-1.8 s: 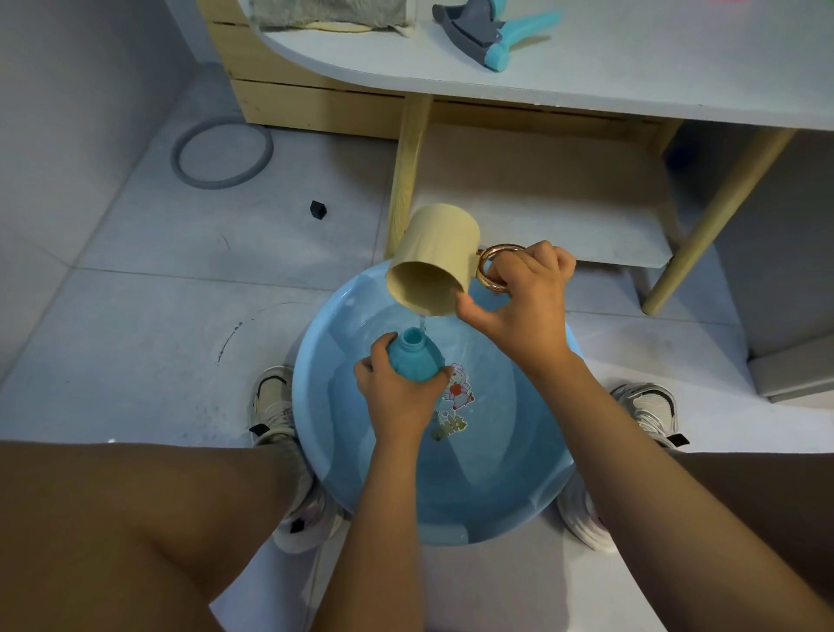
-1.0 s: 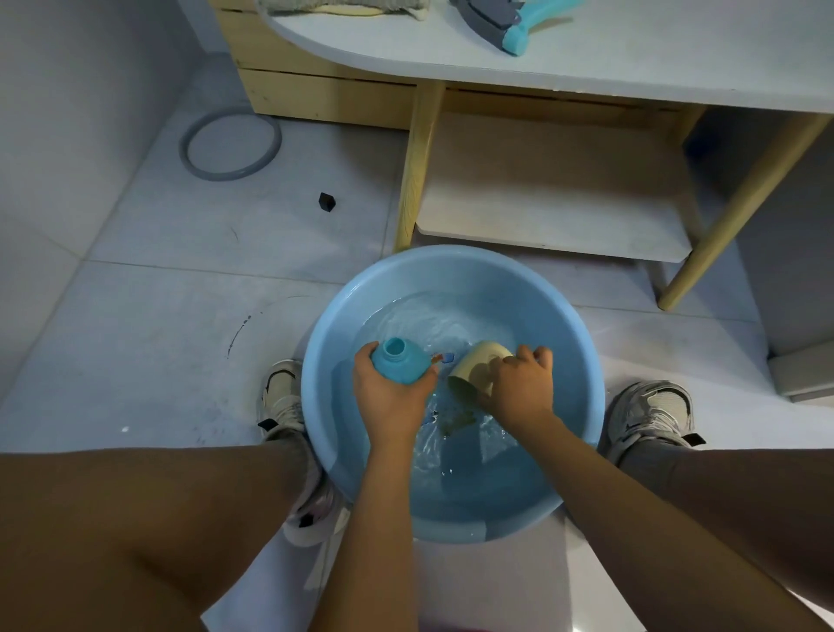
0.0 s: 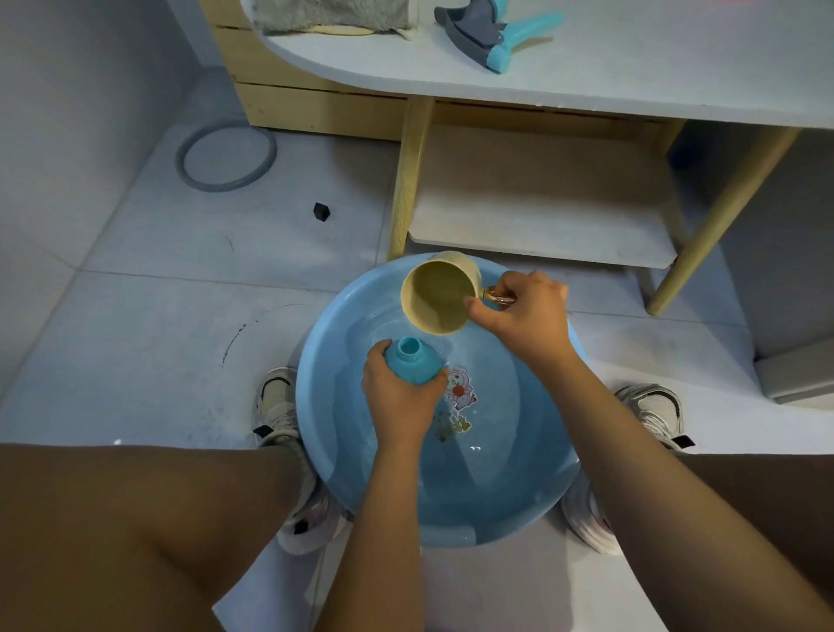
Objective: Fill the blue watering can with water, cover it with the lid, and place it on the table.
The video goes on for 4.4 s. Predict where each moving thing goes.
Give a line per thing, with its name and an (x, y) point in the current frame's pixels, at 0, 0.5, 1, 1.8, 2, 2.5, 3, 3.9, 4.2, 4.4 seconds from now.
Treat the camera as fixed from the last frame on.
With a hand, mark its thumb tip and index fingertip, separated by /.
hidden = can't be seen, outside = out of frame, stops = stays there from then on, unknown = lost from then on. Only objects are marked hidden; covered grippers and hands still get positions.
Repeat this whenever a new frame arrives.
blue spray bottle body: (414, 362) (416, 362) (416, 362) (414, 359) (414, 358) (413, 357) (413, 357) (418, 332) (453, 252) (521, 85)
cream mug with ring handle: (440, 292) (432, 284) (430, 271) (422, 266) (420, 264) (410, 270) (410, 269) (508, 289) (595, 183) outside
left hand: (451, 367)/(400, 341) (454, 366)/(401, 340) (452, 368)/(399, 341) (451, 363)/(400, 339) (451, 365)/(400, 339) (450, 361)/(396, 337) (448, 361)/(396, 336) (452, 335)/(403, 293) (496, 258)/(433, 177) (566, 107)/(495, 15)
right hand: (468, 296)/(496, 305) (454, 297)/(487, 300) (453, 286)/(491, 289) (446, 285)/(484, 280) (443, 284)/(482, 279) (438, 295)/(474, 283) (443, 292)/(473, 284) (536, 242)/(580, 288) (637, 140)/(647, 183) outside/(825, 34)

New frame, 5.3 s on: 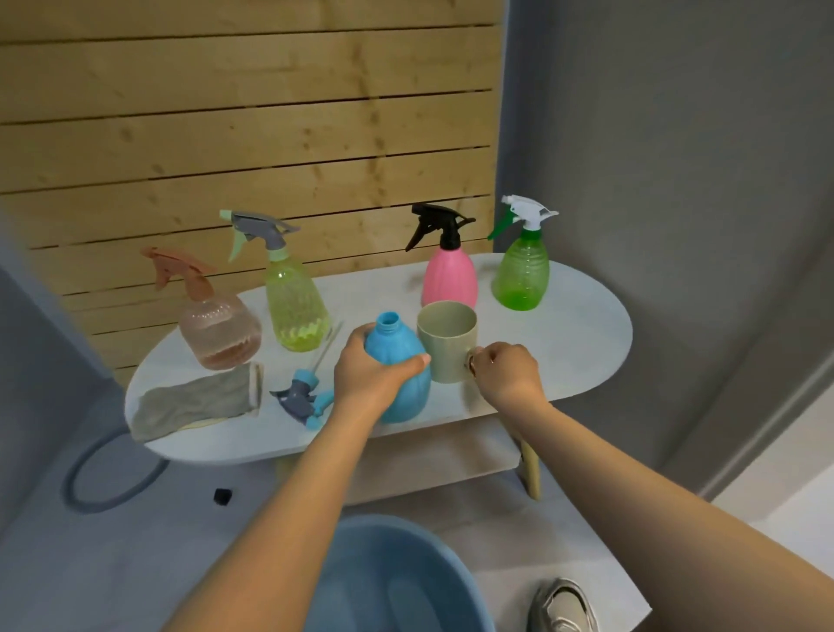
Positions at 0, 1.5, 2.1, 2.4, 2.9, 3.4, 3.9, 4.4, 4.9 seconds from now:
blue spray bottle body: (397, 367) (368, 373) (368, 373) (368, 373) (379, 365) stops
cream mug with ring handle: (447, 340) (384, 346) stops
grey and blue spray head: (301, 400) (271, 421) (377, 225) (383, 158) (385, 229) (376, 289) (386, 284) (386, 284) (401, 289)
left hand: (425, 353)/(384, 326) (242, 418)/(267, 405) (314, 345)/(321, 325) (357, 333)/(360, 314) (380, 334)/(381, 308) (389, 341)/(377, 321) (389, 342)/(374, 321) (392, 347)/(372, 323) (389, 349)/(372, 323)
right hand: (481, 344)/(482, 369) (301, 441)/(274, 374) (370, 253)/(387, 244) (386, 179)/(401, 181) (389, 239)/(400, 236) (373, 318)/(381, 303) (381, 319)/(367, 305) (383, 312)/(382, 296) (375, 323)/(392, 310)

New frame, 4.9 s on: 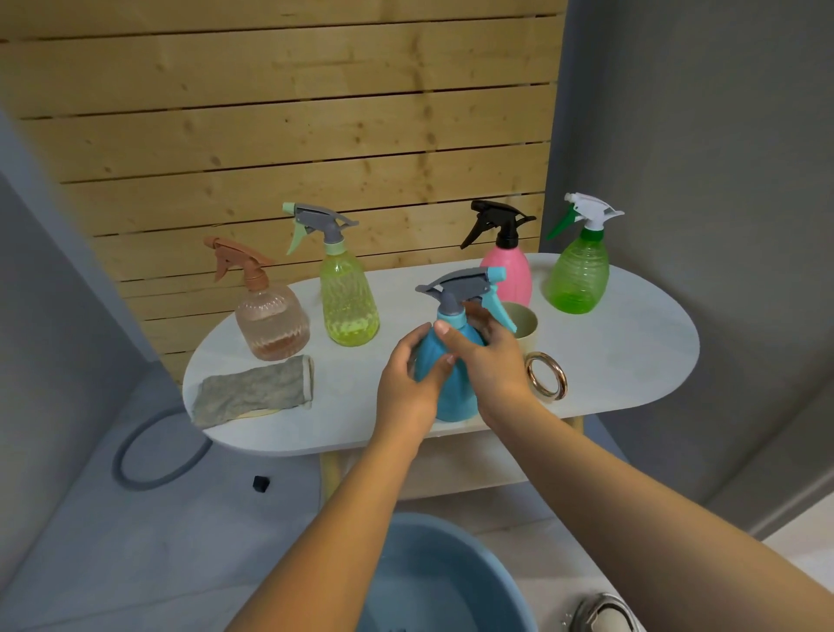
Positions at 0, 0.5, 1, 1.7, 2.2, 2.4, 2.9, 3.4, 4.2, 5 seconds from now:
blue spray bottle body: (450, 373) (450, 373) (456, 374) (456, 373) (456, 373) (456, 373) (459, 373) (459, 372) (459, 369) (427, 293)
grey and blue spray head: (464, 288) (462, 297) (441, 300) (460, 285) (467, 289) (468, 289) (467, 301) (463, 302) (450, 298) (414, 233)
left hand: (451, 349)/(432, 322) (450, 349)/(426, 324) (458, 351)/(435, 328) (457, 352)/(432, 325) (458, 353)/(431, 328) (459, 353)/(432, 328) (459, 354)/(432, 329) (459, 356)/(436, 328) (485, 372)/(446, 330) (418, 302)/(398, 272)
right hand: (438, 322)/(454, 309) (448, 334)/(455, 318) (474, 334)/(469, 320) (440, 316)/(450, 300) (447, 316)/(458, 309) (454, 319)/(453, 302) (482, 329)/(469, 316) (457, 330)/(443, 303) (445, 322)/(437, 300) (433, 279)/(431, 261)

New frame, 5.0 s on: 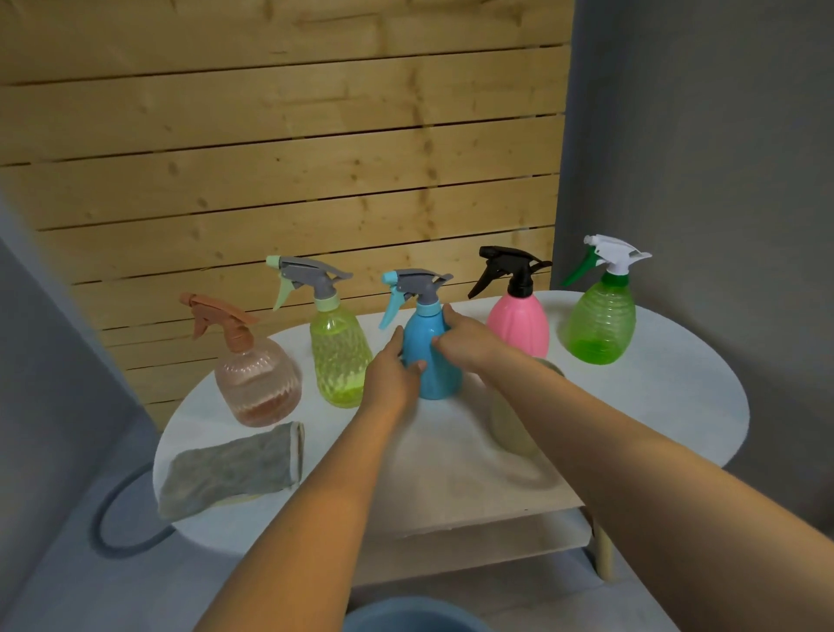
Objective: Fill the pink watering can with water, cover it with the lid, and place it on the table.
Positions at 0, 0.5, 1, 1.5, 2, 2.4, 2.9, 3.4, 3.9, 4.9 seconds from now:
pink spray bottle body: (519, 324) (510, 330) (516, 320) (458, 500) outside (429, 567) (448, 608) (438, 559) (515, 553) (436, 546)
black spray head: (511, 267) (511, 267) (523, 247) (408, 347) (315, 538) (324, 527) (321, 546) (308, 543) (296, 514) (363, 455)
left hand: (421, 359)/(398, 323) (420, 363)/(413, 340) (428, 365)/(435, 341) (335, 403)/(319, 352) (291, 523)/(317, 537) (281, 507)/(322, 506) (276, 501)/(282, 503) (287, 500)/(292, 547) (268, 487)/(272, 523) (465, 539)/(418, 445)
right hand: (438, 336)/(435, 313) (504, 303)/(553, 295) (511, 288)/(536, 272) (420, 427)/(430, 353) outside/(376, 518) (395, 583)/(382, 466) outside/(380, 509) (415, 589)/(392, 478) (449, 533)/(477, 459) (446, 466)/(451, 441)

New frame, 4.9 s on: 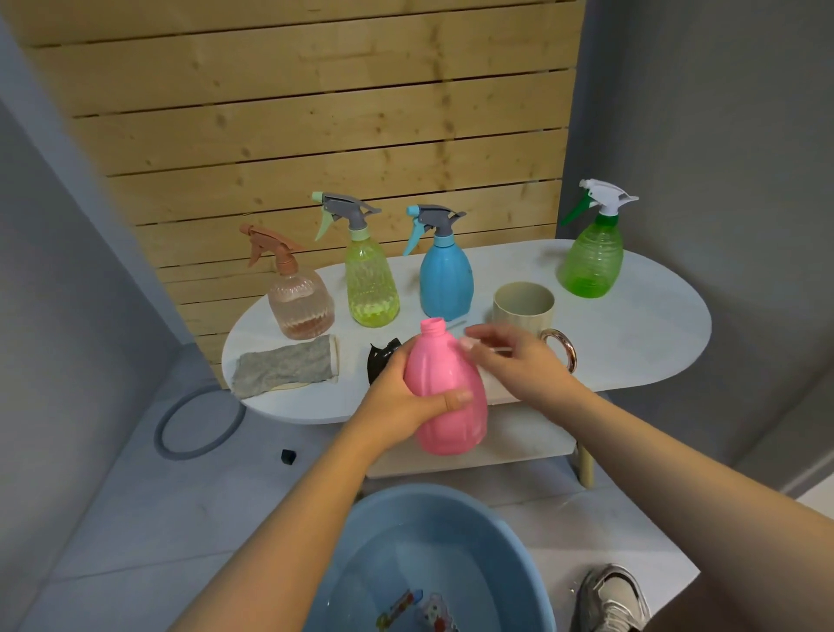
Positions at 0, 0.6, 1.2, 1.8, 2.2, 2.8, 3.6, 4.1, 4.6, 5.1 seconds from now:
cream mug with ring handle: (523, 310) (521, 321) (461, 399) (439, 576) (440, 563) (421, 594) (390, 524) (390, 516) (389, 508) (387, 505)
pink spray bottle body: (446, 388) (429, 395) (365, 454) (356, 621) (359, 629) (362, 626) (384, 589) (387, 586) stops
left hand: (467, 391)/(434, 335) (452, 395)/(417, 346) (391, 450)/(349, 403) (383, 600)/(335, 585) (390, 620)/(334, 602) (395, 629)/(339, 606) (419, 602)/(362, 563) (422, 598)/(366, 559) (421, 595)/(365, 559) (421, 591)/(364, 554)
right hand: (454, 343)/(459, 334) (538, 293)/(549, 336) (485, 379)/(525, 407) (456, 576)/(476, 597) (455, 584)/(449, 584) (438, 577)/(461, 599) (412, 526)/(446, 540) (407, 526)/(440, 535) (407, 519)/(439, 528) (406, 518)/(437, 527)

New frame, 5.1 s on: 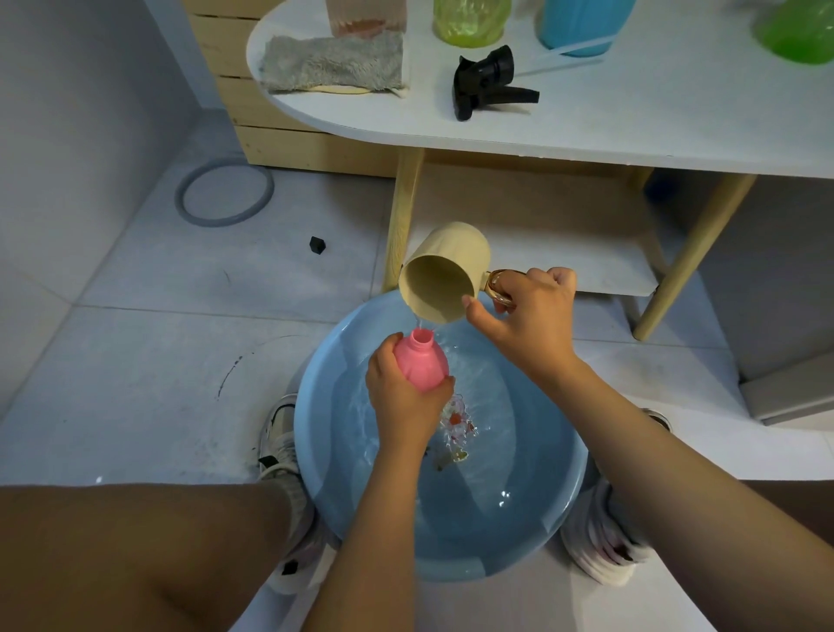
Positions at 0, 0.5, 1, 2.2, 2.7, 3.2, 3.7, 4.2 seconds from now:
cream mug with ring handle: (444, 272) (442, 267) (438, 265) (474, 318) (472, 394) (466, 364) (444, 301) (436, 294)
pink spray bottle body: (421, 361) (422, 360) (423, 360) (415, 373) (387, 385) (392, 384) (417, 376) (420, 372)
left hand: (456, 376)/(400, 330) (457, 377)/(400, 331) (457, 375)/(400, 331) (451, 387)/(400, 349) (424, 390)/(377, 360) (430, 391)/(389, 363) (452, 387)/(412, 350) (458, 381)/(413, 347)
right hand: (468, 287)/(501, 308) (465, 290)/(500, 305) (464, 293)/(500, 301) (480, 327)/(509, 341) (466, 403)/(489, 415) (487, 363)/(504, 383) (469, 307)/(508, 326) (460, 309)/(503, 323)

